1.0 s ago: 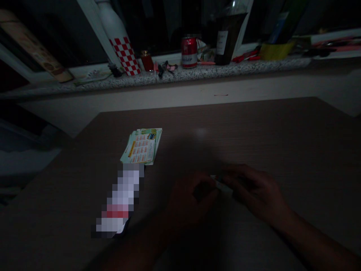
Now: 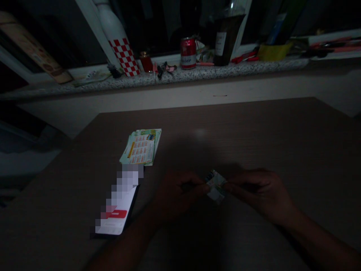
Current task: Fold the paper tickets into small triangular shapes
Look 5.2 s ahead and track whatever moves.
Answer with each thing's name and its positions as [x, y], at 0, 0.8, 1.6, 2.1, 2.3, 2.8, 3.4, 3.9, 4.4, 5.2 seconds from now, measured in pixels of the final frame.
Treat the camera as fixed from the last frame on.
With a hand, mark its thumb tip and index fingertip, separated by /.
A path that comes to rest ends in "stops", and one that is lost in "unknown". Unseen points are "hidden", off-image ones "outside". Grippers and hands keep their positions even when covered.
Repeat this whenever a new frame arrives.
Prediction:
small folded printed paper ticket: [215, 186] [215, 191] [216, 194] [216, 192] [216, 195] [219, 210] [219, 201] [222, 203] [219, 197] [216, 189]
left hand: [208, 188]/[206, 192] [215, 191]/[214, 185] [216, 190]/[216, 193] [213, 187]/[215, 189] [213, 188]/[216, 190] [217, 198]/[217, 199] [209, 189]/[211, 188] [220, 204]/[220, 205] [227, 215]/[225, 218] [203, 184]/[203, 186]
right hand: [224, 187]/[222, 190] [224, 195]/[221, 194] [225, 197]/[223, 197] [221, 191]/[219, 185] [220, 191]/[218, 192] [222, 203]/[220, 206] [222, 196]/[220, 197] [225, 205]/[224, 204] [227, 208]/[235, 219] [229, 189]/[228, 189]

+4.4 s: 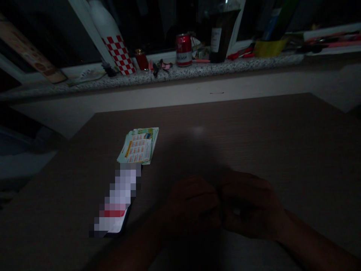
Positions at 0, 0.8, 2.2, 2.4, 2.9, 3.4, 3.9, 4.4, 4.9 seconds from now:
small folded printed paper ticket: [214, 193] [211, 185] [218, 203] [219, 205] [220, 196] [216, 186] [216, 186] [212, 186] [214, 181]
left hand: [222, 209]/[220, 213] [198, 181]/[199, 182] [216, 196]/[212, 200] [217, 199]/[214, 204] [211, 196]/[216, 201] [205, 185]/[207, 189] [209, 184]/[205, 189] [209, 180]/[205, 167] [209, 189]/[208, 185]
right hand: [222, 203]/[229, 213] [224, 185]/[223, 184] [219, 191]/[220, 193] [221, 194]/[222, 197] [230, 192]/[231, 196] [222, 184]/[222, 184] [221, 178]/[221, 181] [223, 182]/[216, 178] [224, 185]/[221, 186]

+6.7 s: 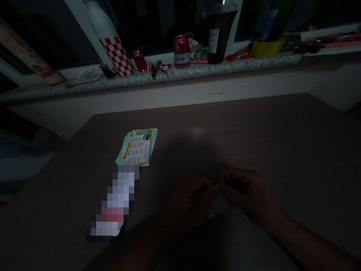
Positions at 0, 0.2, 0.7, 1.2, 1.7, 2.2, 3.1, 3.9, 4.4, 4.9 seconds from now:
small folded printed paper ticket: [218, 202] [216, 200] [215, 199] [208, 190] [211, 184] [209, 183] [206, 181] [212, 183] [209, 187] [208, 184]
left hand: [214, 190]/[214, 198] [213, 188]/[212, 195] [210, 186]/[211, 194] [206, 181]/[207, 188] [202, 182]/[201, 183] [210, 198]/[211, 201] [199, 178]/[196, 181] [202, 188]/[205, 175] [204, 198]/[211, 183] [201, 191]/[205, 187]
right hand: [218, 188]/[221, 192] [217, 188]/[220, 192] [215, 190]/[223, 195] [214, 187]/[216, 186] [221, 180]/[224, 182] [219, 195]/[219, 197] [217, 186]/[219, 185] [221, 179]/[217, 171] [217, 195]/[210, 185] [218, 189]/[213, 180]

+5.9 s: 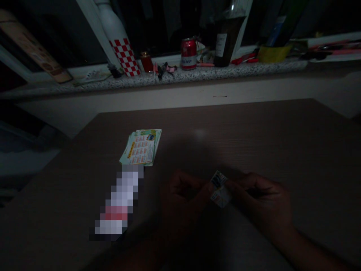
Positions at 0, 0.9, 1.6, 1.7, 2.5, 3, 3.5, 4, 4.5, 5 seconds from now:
small folded printed paper ticket: [220, 189] [215, 195] [223, 194] [225, 194] [224, 189] [225, 187] [224, 183] [219, 172] [211, 175] [216, 176]
left hand: [210, 185]/[202, 189] [212, 182]/[213, 184] [212, 185]/[213, 188] [213, 187]/[213, 190] [213, 187]/[212, 190] [213, 184]/[212, 188] [211, 180]/[209, 184] [207, 178]/[206, 182] [205, 180]/[204, 169] [210, 188]/[212, 183]
right hand: [227, 183]/[233, 192] [220, 189]/[226, 185] [223, 184]/[223, 190] [223, 184]/[223, 189] [222, 187]/[221, 199] [220, 191]/[220, 202] [217, 194]/[224, 206] [220, 187]/[218, 187] [228, 186]/[222, 182] [227, 186]/[225, 182]

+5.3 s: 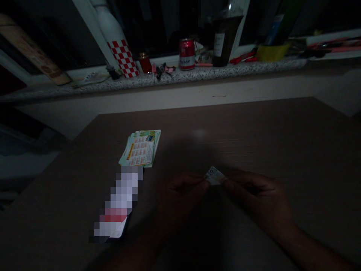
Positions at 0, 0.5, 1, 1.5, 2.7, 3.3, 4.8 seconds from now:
small folded printed paper ticket: [215, 177] [216, 179] [215, 187] [213, 187] [222, 193] [219, 187] [217, 189]
left hand: [208, 184]/[207, 184] [209, 184]/[201, 190] [210, 184]/[213, 184] [208, 183]/[209, 184] [214, 188]/[212, 192] [212, 184]/[210, 188] [210, 183]/[208, 189]
right hand: [223, 185]/[224, 183] [222, 182]/[225, 185] [221, 190]/[224, 190] [223, 185]/[222, 186] [224, 189]/[226, 208] [218, 194]/[228, 216] [220, 191]/[219, 197]

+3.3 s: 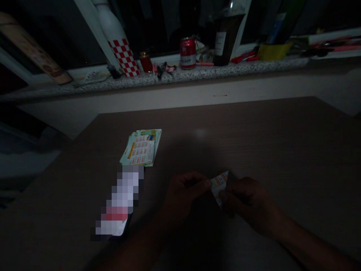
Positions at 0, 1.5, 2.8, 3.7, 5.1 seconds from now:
small folded printed paper ticket: [219, 186] [218, 188] [219, 197] [226, 200] [217, 184]
left hand: [213, 184]/[211, 187] [211, 182]/[209, 188] [213, 181]/[210, 194] [218, 187]/[220, 208] [214, 189]/[213, 188]
right hand: [219, 193]/[229, 215] [221, 190]/[219, 196] [224, 194]/[214, 188] [213, 199]/[222, 195] [223, 187]/[222, 185]

